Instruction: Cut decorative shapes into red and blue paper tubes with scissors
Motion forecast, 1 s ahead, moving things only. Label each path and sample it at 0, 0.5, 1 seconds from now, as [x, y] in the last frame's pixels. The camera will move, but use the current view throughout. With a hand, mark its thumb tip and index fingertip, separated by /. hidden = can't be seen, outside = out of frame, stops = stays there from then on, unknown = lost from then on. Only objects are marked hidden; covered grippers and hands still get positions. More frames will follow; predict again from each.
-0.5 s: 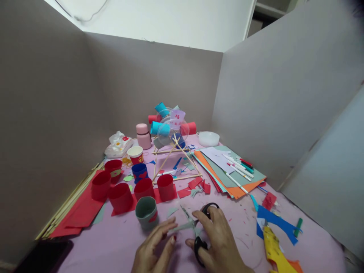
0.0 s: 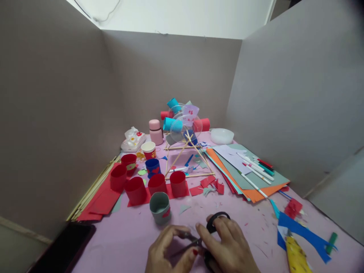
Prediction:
black-handled scissors: [202, 242] [217, 226] [211, 223]
right hand: [205, 240]/[197, 227] [216, 229]/[214, 215] [204, 238]/[204, 219]

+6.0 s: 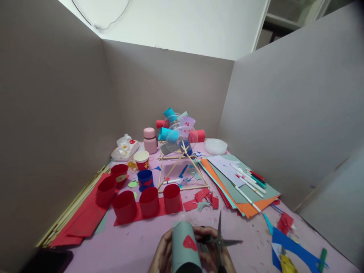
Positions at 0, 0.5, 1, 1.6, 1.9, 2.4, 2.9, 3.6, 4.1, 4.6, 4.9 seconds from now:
gray-green paper tube with red heart: [186, 249] [187, 250] [187, 251] [190, 265] [195, 261] [188, 253] [172, 238] [142, 238] [91, 238] [113, 248] [112, 246]
black-handled scissors: [220, 244] [215, 244] [214, 244] [220, 246] [223, 245] [215, 245] [214, 240] hidden hidden [207, 242] [203, 248]
right hand: [208, 250]/[201, 234] outside/[196, 236] outside/[196, 238] outside/[201, 235] outside/[202, 235] outside/[197, 236] [199, 259]/[202, 231] unknown

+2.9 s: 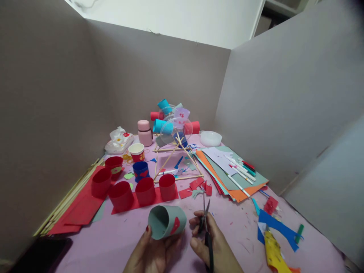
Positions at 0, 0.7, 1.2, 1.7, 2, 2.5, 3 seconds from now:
gray-green paper tube with red heart: [167, 222] [139, 224] [87, 226] [110, 234] [110, 231] [109, 225] [100, 224]
black-handled scissors: [206, 223] hidden hidden [200, 225] [197, 230] [199, 233] [199, 233]
left hand: [154, 220]/[171, 216] [128, 227]/[134, 212] [77, 227]/[85, 219] [124, 184]/[124, 172] [98, 252]/[121, 216] [96, 239]/[110, 209] [102, 237]/[101, 219]

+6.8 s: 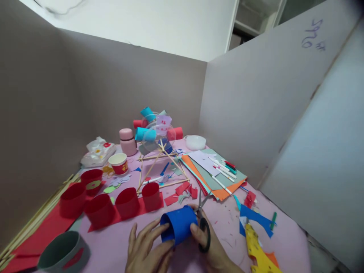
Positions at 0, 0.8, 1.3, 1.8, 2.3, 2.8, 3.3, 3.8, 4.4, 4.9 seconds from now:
blue paper tube with red hearts: [179, 225] [171, 242] [173, 244] [173, 245] [157, 246] [160, 252] [161, 255] [157, 257] [153, 251] [158, 254]
black-handled scissors: [201, 215] [198, 222] [199, 224] [195, 227] [190, 228] [188, 238] [188, 239] [188, 239] [189, 232] [186, 238]
right hand: [192, 225]/[189, 208] [185, 248]/[186, 214] [195, 249]/[187, 214] [187, 263]/[182, 219] [181, 245]/[180, 224] [181, 266]/[178, 233] [182, 260]/[181, 242] [182, 265]/[192, 259] [182, 255]/[181, 236] [179, 263]/[177, 240]

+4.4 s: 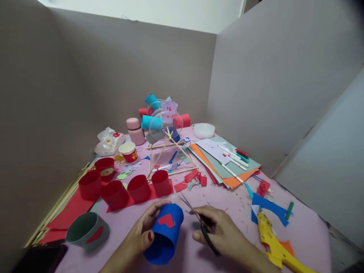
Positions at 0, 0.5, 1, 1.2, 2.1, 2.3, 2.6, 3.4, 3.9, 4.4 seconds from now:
blue paper tube with red hearts: [164, 233] [169, 235] [168, 235] [168, 234] [171, 239] [171, 239] [171, 239] stops
left hand: [147, 230]/[165, 204] [152, 236]/[170, 205] unknown
right hand: [192, 237]/[190, 220] [189, 244]/[186, 224] [191, 242]/[195, 235] [191, 236]/[193, 230] [192, 243]/[193, 228] [194, 243]/[195, 229] [195, 242]/[200, 237] [192, 242]/[191, 228] [191, 236]/[197, 234] [193, 239]/[192, 226]

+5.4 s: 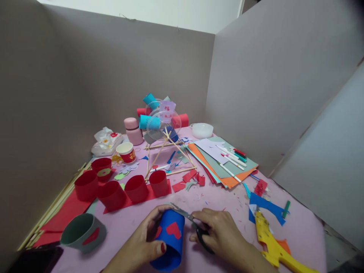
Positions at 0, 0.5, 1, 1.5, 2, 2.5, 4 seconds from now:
blue paper tube with red hearts: [168, 240] [165, 229] [167, 228] [167, 228] [179, 239] [179, 222] hidden
black-handled scissors: [195, 223] [194, 219] [193, 218] [195, 218] [200, 222] [206, 212] [199, 214]
left hand: [160, 246]/[172, 209] [147, 222]/[164, 200] [149, 222]/[163, 203] [147, 223]/[163, 203] [173, 238]/[177, 206] [175, 238]/[184, 204] unknown
right hand: [191, 240]/[191, 228] [187, 234]/[186, 214] [185, 235]/[186, 217] [186, 232]/[187, 223] [191, 258]/[188, 213] [193, 244]/[192, 208] [190, 228]/[187, 214]

